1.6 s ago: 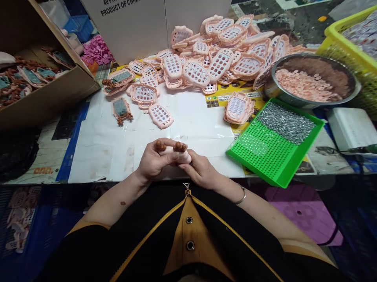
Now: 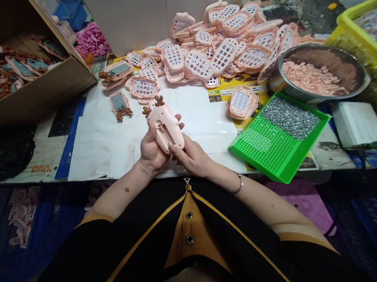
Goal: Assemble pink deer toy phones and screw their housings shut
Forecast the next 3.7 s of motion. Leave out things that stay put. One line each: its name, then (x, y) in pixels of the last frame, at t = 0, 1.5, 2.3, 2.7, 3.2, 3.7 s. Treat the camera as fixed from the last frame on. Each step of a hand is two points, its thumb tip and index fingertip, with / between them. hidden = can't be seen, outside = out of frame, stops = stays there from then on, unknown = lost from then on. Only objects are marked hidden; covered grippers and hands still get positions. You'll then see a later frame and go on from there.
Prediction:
pink deer toy phone with brown antlers: (166, 128) (180, 149) (187, 138) (194, 142) (213, 150) (245, 137)
left hand: (154, 117)/(172, 115) (176, 154)/(177, 146) (180, 148)/(175, 136) (190, 151)/(190, 132) (227, 155)/(222, 146) (255, 131)/(256, 132)
right hand: (167, 147)/(170, 143) (188, 151)/(189, 147) (202, 140)/(198, 136) (210, 144)/(203, 138) outside outside

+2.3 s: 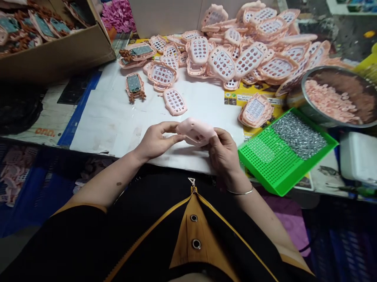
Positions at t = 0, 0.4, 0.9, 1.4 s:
pink deer toy phone with brown antlers: (196, 132) (203, 136) (219, 147) (252, 142)
left hand: (188, 138)/(184, 127) (200, 141)/(203, 123) (233, 154)/(229, 146) (265, 138)/(264, 139)
right hand: (210, 136)/(206, 132) (217, 141)/(211, 135) outside outside

